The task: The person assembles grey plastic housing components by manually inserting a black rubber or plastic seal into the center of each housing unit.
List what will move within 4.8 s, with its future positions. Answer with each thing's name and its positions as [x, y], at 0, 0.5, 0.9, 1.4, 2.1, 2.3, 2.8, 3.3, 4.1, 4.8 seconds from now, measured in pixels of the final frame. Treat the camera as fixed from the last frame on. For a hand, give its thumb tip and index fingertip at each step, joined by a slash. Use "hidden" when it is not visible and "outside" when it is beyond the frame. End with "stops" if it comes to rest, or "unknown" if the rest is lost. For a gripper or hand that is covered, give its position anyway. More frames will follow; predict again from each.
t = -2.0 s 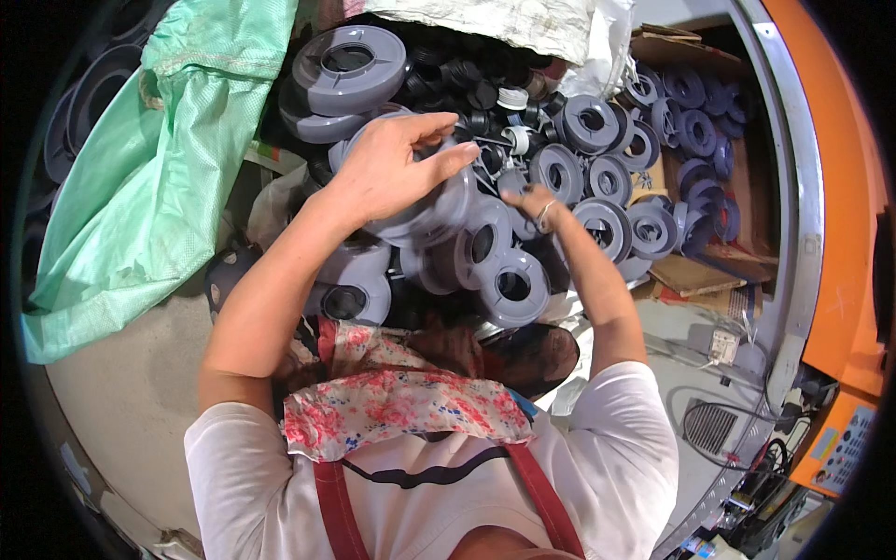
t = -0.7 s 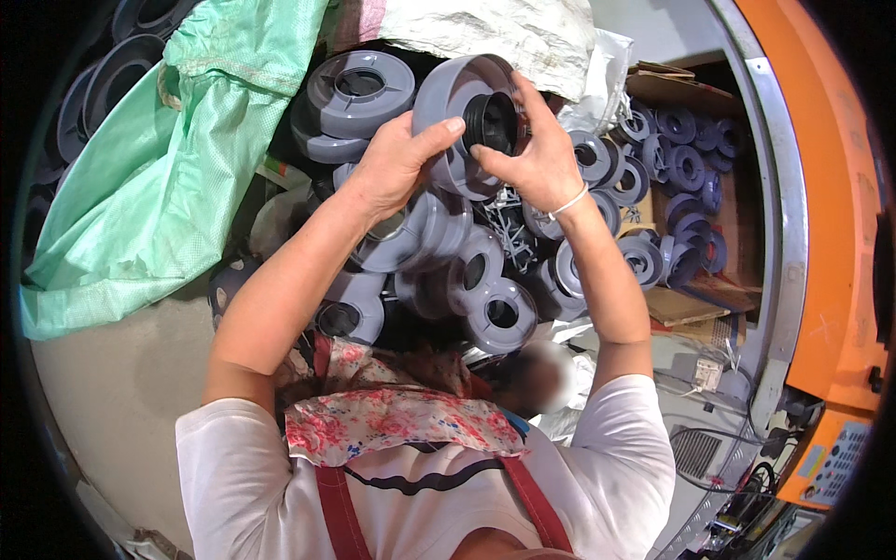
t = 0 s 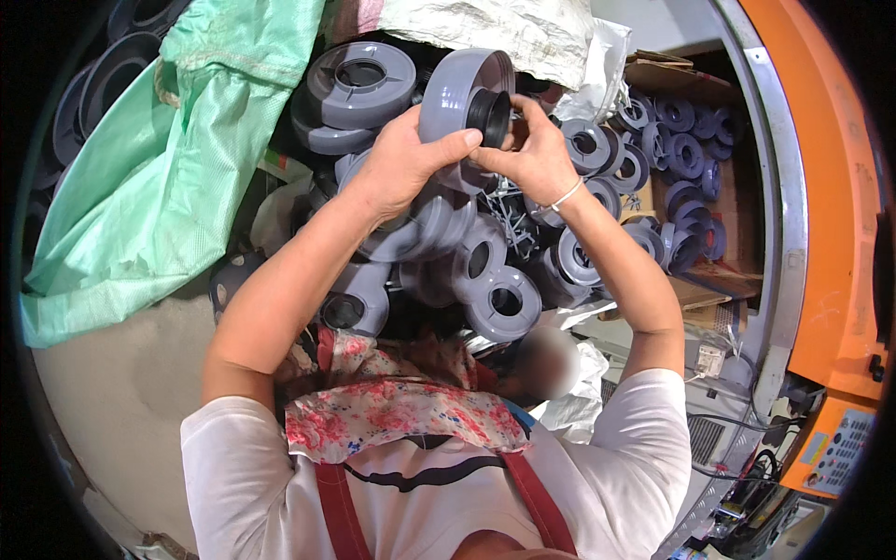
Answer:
grey plastic housing: [466, 115] [474, 148] [472, 131] [473, 145] [385, 73] [386, 63] stops
black round seal: [489, 119] [482, 158] [489, 141] [485, 156] [380, 62] [387, 52] stops
grey plastic housing: hidden hidden hidden hidden [548, 196] [532, 165] [517, 125] [461, 85] [485, 123] [470, 144]
black round seal: hidden hidden hidden hidden hidden hidden hidden [525, 110] [511, 134] [488, 147]
left hand: [476, 132]/[472, 115] [467, 140]/[477, 130] [475, 149]/[471, 123] [477, 136]/[478, 127] [451, 120]/[453, 62] [476, 140]/[458, 112] [502, 185]/[509, 114] [491, 128]/[457, 99] [484, 152]/[486, 122] [458, 147]/[477, 123]
right hand: [474, 155]/[504, 105] [512, 177]/[498, 121] [493, 126]/[499, 151] [500, 168]/[474, 134] [522, 210]/[545, 199] [512, 185]/[530, 169] [510, 136]/[520, 123] [530, 107]/[526, 102] [488, 181]/[526, 110] [500, 151]/[511, 183]

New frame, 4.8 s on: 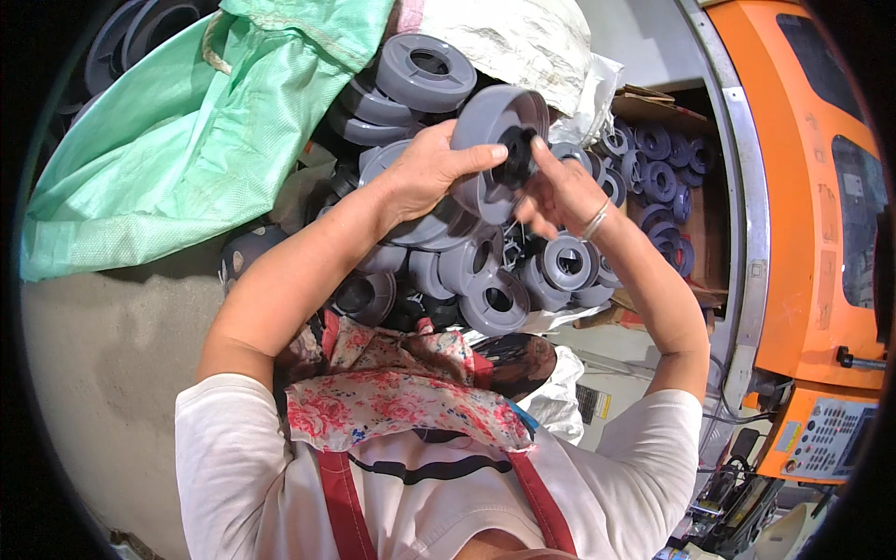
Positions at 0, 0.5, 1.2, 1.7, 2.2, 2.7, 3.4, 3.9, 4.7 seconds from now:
grey plastic housing: [426, 71] [426, 71] [453, 108] hidden hidden hidden hidden hidden hidden
grey plastic housing: [500, 151] [540, 97] [493, 110] hidden hidden hidden hidden hidden hidden
stack of grey housings: [370, 112] [370, 112] [410, 106] hidden hidden hidden hidden hidden hidden
bunch of grey housings with a white seal: [420, 210] [420, 210] [420, 210] [420, 210] [414, 196] [429, 174] [525, 223] hidden hidden
grey plastic housing: hidden hidden hidden hidden hidden hidden hidden [469, 281] [445, 256]
left hand: [500, 150]/[509, 135] [440, 156]/[419, 101] [378, 84]/[366, 86] unknown
right hand: [523, 160]/[522, 189] [556, 95]/[542, 106] [483, 123]/[504, 100] unknown

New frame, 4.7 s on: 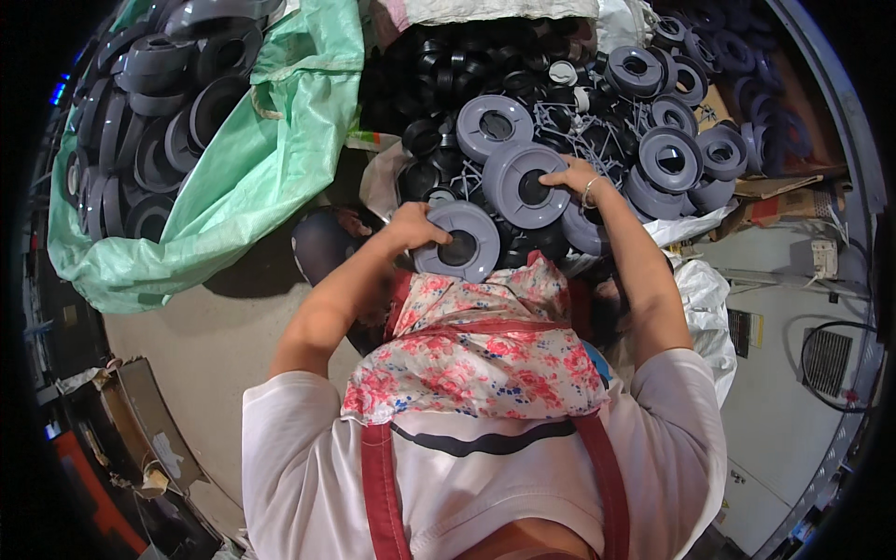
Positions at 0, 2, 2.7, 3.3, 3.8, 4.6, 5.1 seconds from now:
grey plastic housing: hidden hidden [720, 158] [538, 111] [496, 103] stops
grey plastic housing: hidden hidden [763, 151] [763, 151] [752, 149] [582, 161] [582, 161]
left hand: [448, 239]/[435, 221] [485, 172]/[472, 170] [478, 165]/[474, 155] [445, 139]/[438, 135] [440, 151]/[428, 144] [441, 146]/[429, 140] [440, 158]/[432, 160]
right hand: [542, 182]/[550, 160] [585, 157]/[599, 150] [715, 159]/[736, 178] [595, 105]/[596, 98] [724, 149]/[756, 161] [692, 95]/[708, 87] [684, 99]/[691, 87]

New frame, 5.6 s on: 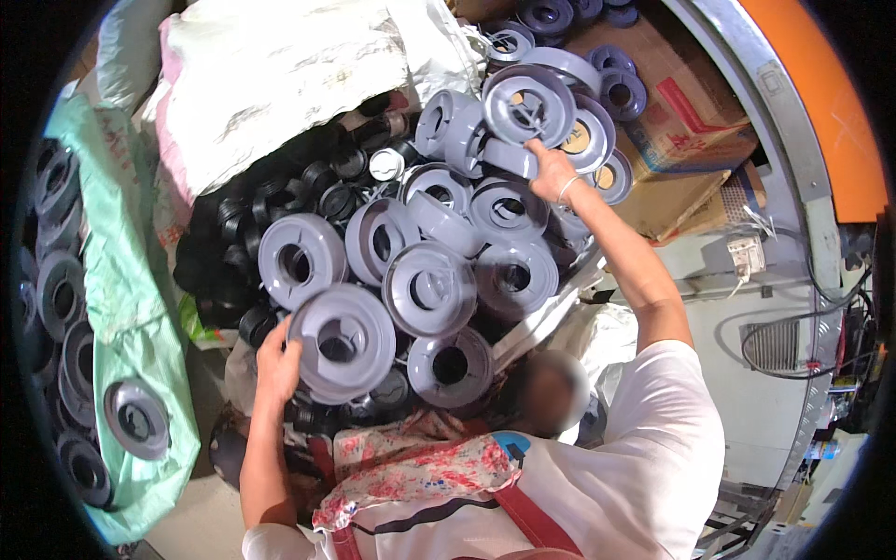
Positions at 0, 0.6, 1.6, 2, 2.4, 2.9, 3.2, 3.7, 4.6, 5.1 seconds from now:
grey plastic housing: [340, 343] [236, 351] [318, 396] [245, 373] [272, 400] [256, 384] [228, 364] stops
black round seal: hidden hidden [306, 241] [283, 325] [302, 368] [272, 376] [239, 359] stops
grey plastic housing: hidden [305, 414] [305, 414] [305, 414] [305, 414] [305, 414] [366, 383] [225, 370] [272, 415] [273, 456]
black round seal: hidden hidden hidden hidden hidden hidden hidden [320, 241] [304, 381] [297, 410]
grey plastic housing: hidden [291, 397] [291, 397] [291, 397] [291, 397] [291, 397] [291, 397] [291, 397] [291, 397] [387, 291]
grey plastic housing: [528, 108] [478, 230] hidden hidden hidden hidden hidden hidden hidden hidden
left hand: [293, 341]/[293, 319] [234, 321]/[226, 315] [310, 379]/[318, 369] [251, 362]/[258, 346] [260, 387]/[274, 367] [269, 394]/[266, 355] [330, 409]/[299, 355] [257, 371]/[261, 354] [254, 390]/[278, 371] [321, 403]/[289, 359]
right hand: [538, 176]/[529, 144] [499, 228]/[478, 177] [326, 273]/[313, 254] [301, 338]/[304, 328] [322, 389]/[281, 336] [306, 358]/[330, 369] [372, 353]/[350, 325] [342, 247]/[337, 227] [326, 397]/[274, 364] [398, 272]/[388, 229]

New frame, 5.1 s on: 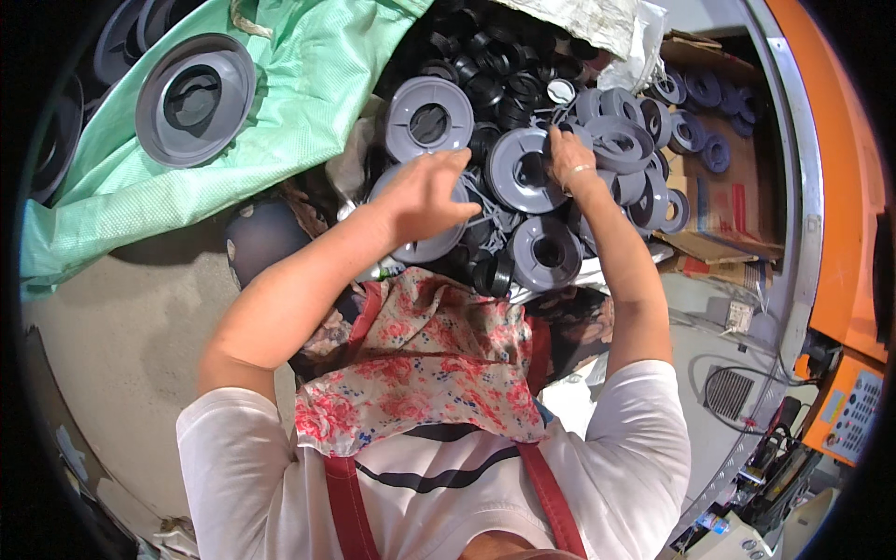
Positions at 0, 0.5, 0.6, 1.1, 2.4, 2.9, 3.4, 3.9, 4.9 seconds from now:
black round seal: [458, 197] [417, 222] stops
grey plastic housing: [529, 169] [474, 107] [449, 94] [484, 128] [462, 219] stops
black round seal: hidden hidden [484, 115] [498, 126] [456, 204] [456, 204] [456, 204] hidden hidden
grey plastic housing: hidden [518, 178] [518, 178] [518, 178] [522, 135] [430, 102] [498, 137] [507, 152] [504, 152]
black round seal: hidden hidden hidden hidden hidden [488, 81] [518, 139] [526, 156] [525, 157]
left hand: [468, 209]/[462, 154] [490, 165]/[474, 134] [479, 129]/[452, 114] [478, 113]/[486, 119] [483, 159]/[473, 126] [460, 94]/[454, 98] [495, 122]/[506, 132] [509, 144]/[518, 148] [514, 154]/[514, 148]
right hand: [544, 164]/[555, 131] [486, 89]/[509, 101] [476, 97]/[498, 100] [494, 156]/[515, 98] [533, 130]/[548, 105] [481, 86]/[487, 83] [516, 173]/[524, 102] [524, 186]/[530, 123] [515, 185]/[531, 110]

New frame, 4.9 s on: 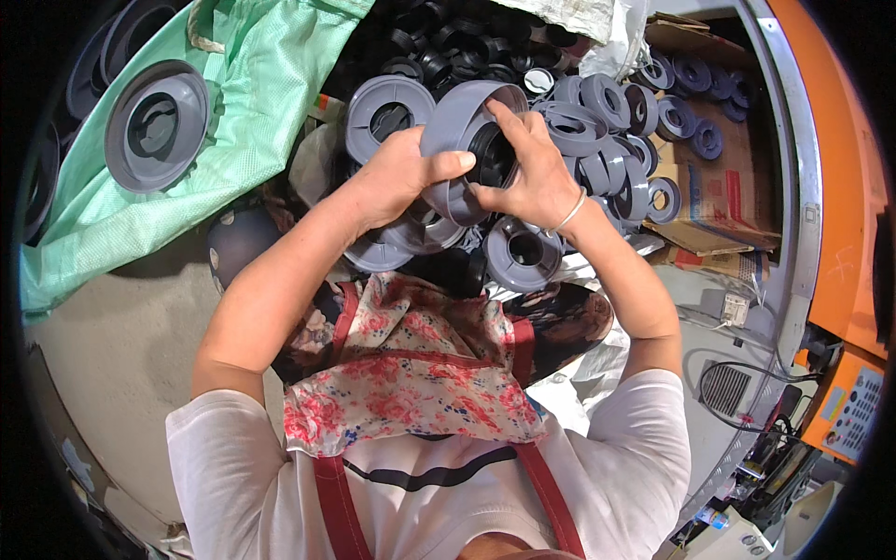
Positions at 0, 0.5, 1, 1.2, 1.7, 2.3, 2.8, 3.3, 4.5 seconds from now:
grey plastic housing: [472, 150] [461, 189] [471, 201] stops
black round seal: [491, 154] [458, 175] hidden hidden hidden hidden hidden hidden hidden
grey plastic housing: hidden [529, 139] [424, 104] [460, 81] [468, 102] [478, 147] [481, 122] [498, 156] [513, 104]
black round seal: hidden hidden hidden hidden [490, 104] [496, 150] [499, 123] [507, 164] [524, 110]
left hand: [472, 153]/[478, 146] [468, 225]/[459, 155] [454, 104]/[450, 104] [466, 116]/[453, 83] [461, 96]/[467, 97] [468, 121]/[484, 123] [489, 130]/[487, 121] [495, 131]/[502, 138] [537, 114]/[522, 113]
right hand: [482, 185]/[496, 104] [535, 148]/[554, 104] [483, 96]/[483, 93] [491, 109]/[500, 102] [484, 136]/[502, 77] [516, 182]/[487, 131] [516, 122]/[506, 157] [520, 185]/[508, 136] [517, 139]/[534, 108]

